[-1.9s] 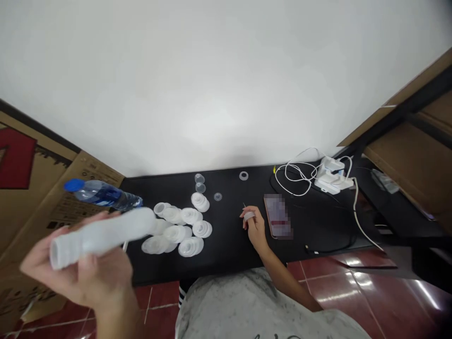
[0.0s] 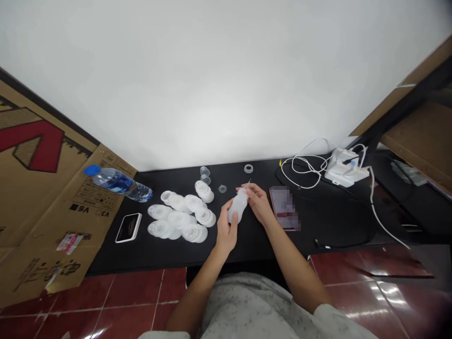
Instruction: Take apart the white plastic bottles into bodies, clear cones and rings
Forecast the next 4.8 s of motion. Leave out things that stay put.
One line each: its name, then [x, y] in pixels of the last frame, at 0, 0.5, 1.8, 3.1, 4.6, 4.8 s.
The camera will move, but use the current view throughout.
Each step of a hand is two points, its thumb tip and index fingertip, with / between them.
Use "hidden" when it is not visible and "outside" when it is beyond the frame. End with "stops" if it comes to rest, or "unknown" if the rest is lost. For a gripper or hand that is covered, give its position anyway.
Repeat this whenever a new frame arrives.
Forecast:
white plastic bottle body: [237, 207] hidden [239, 218] [238, 213] stops
ring with thin nozzle: [244, 191] [242, 200] [242, 203] [242, 197] stops
right hand: [247, 190]/[244, 188] [246, 198]/[236, 193] [245, 207]/[234, 196] [242, 200]/[237, 188] [246, 197]/[238, 189] [244, 199]/[235, 194]

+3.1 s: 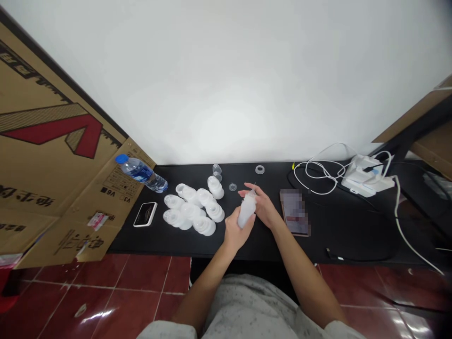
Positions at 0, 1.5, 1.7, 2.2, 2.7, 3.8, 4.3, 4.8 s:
ring with thin nozzle: [251, 195] [253, 195] [251, 195] [253, 199] [249, 199] [241, 202] [250, 196] [251, 199]
clear cone cap: [218, 176] [218, 176] [218, 176] [218, 176] [218, 176] [219, 176] [257, 180] [253, 191]
left hand: [253, 215]/[249, 208] [252, 215]/[251, 215] [252, 215]/[251, 216] [253, 216]/[253, 212] [251, 215]/[249, 209] [242, 224]/[240, 206] [244, 216]/[246, 203] [245, 213]/[248, 204]
right hand: [252, 198]/[248, 186] [256, 195]/[248, 187] [254, 197]/[245, 192] [255, 200]/[245, 191] [249, 198]/[246, 194] [221, 177]/[216, 174] [261, 174]/[260, 171] [246, 206]/[256, 184]

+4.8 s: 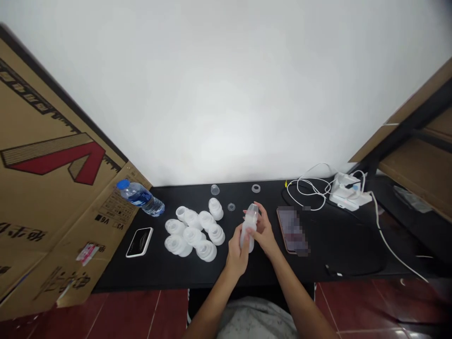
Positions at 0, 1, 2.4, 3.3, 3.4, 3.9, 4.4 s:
white plastic bottle body: [248, 232] [247, 231] [254, 228] [254, 225] [254, 224] [234, 222] [222, 225]
clear cone cap: [253, 211] [249, 214] [262, 212] [260, 213] [261, 212] [235, 216] [222, 221]
left hand: [247, 234]/[249, 224] [243, 233]/[246, 225] [252, 236]/[247, 223] [249, 236]/[244, 220] [248, 239]/[242, 221] [243, 302]/[251, 297] [233, 272]/[241, 271]
right hand: [248, 227]/[255, 204] [242, 226]/[251, 206] [254, 219]/[252, 215] [251, 223]/[250, 213] [252, 220]/[251, 210] [229, 226]/[231, 212] [223, 228]/[222, 215]

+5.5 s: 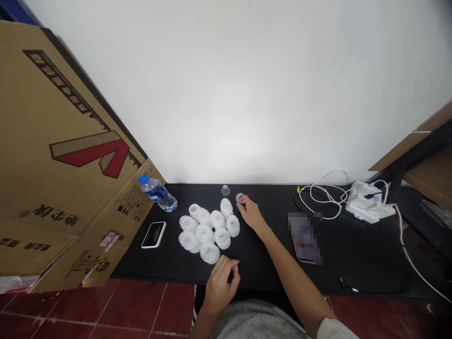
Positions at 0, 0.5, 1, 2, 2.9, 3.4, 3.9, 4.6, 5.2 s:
translucent plastic ring: [240, 198] [258, 222] [259, 237] [255, 233] [262, 239] [263, 240] [265, 242] [262, 243] [270, 237]
clear nozzle insert: hidden [258, 226] [269, 241] [260, 238] [260, 233] [260, 233] [264, 235] [263, 238] [271, 229]
left hand: [234, 267]/[240, 265] [241, 261]/[252, 252] [257, 243]/[258, 237] [255, 239]/[254, 232] [257, 244]/[262, 236] [259, 247]/[265, 238] [259, 249]/[266, 240] [256, 245]/[261, 241] [220, 257]/[226, 254]
right hand: [239, 204]/[238, 203] [259, 230]/[256, 225] [266, 242]/[270, 232] [261, 238]/[261, 238] [260, 239]/[264, 238] [263, 240]/[266, 238] [265, 242]/[265, 235] [262, 244]/[256, 236] [267, 236]/[265, 233]

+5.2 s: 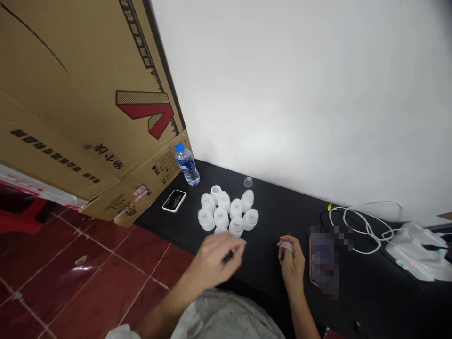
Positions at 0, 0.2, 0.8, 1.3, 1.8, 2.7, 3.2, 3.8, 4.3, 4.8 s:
white plastic bottle body: [216, 192] [216, 192] [218, 187] [278, 245] [279, 253] [272, 249] [269, 251] [267, 249] stops
left hand: [236, 246]/[243, 247] [210, 191]/[214, 186] [216, 191]/[217, 183] [270, 239]/[270, 222] [285, 259]/[281, 239] [269, 252]/[273, 238] [259, 240]/[268, 247] [261, 240]/[266, 243] [260, 238]/[265, 245] [264, 243]/[266, 239]
right hand: [283, 244]/[281, 240] [284, 243]/[282, 239] [288, 242]/[286, 237] [304, 250]/[284, 240] [298, 245]/[285, 241] [295, 243]/[290, 238] [293, 248]/[288, 240] [292, 249]/[286, 241] [285, 250]/[285, 238] [291, 249]/[286, 233]

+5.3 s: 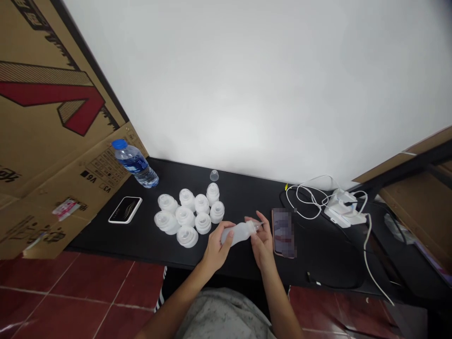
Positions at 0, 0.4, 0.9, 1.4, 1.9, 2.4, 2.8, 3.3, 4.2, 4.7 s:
translucent plastic ring: [251, 227] [253, 228] [253, 228] [253, 223] [252, 226] [253, 225] [242, 216] [242, 218] [249, 223] [248, 224]
clear nozzle insert: [258, 224] [258, 226] [260, 226] [259, 221] [258, 222] [257, 222] [245, 211] [246, 212] [254, 220] hidden
clear cone cap: [214, 175] [214, 175] [214, 175] [214, 175] [214, 175] [214, 175] [214, 175] [229, 187] [263, 215] [252, 219]
left hand: [232, 231]/[235, 227] [233, 231]/[236, 228] [233, 232]/[236, 227] [236, 233]/[236, 224] [240, 237]/[238, 229] [244, 241]/[244, 225] [237, 233]/[238, 221] [238, 238]/[237, 223] stops
right hand: [253, 232]/[257, 214] [254, 232]/[258, 213] [256, 232]/[259, 213] [258, 229]/[260, 212] [258, 229]/[260, 217] [252, 230]/[258, 218] [255, 195]/[247, 192] unknown

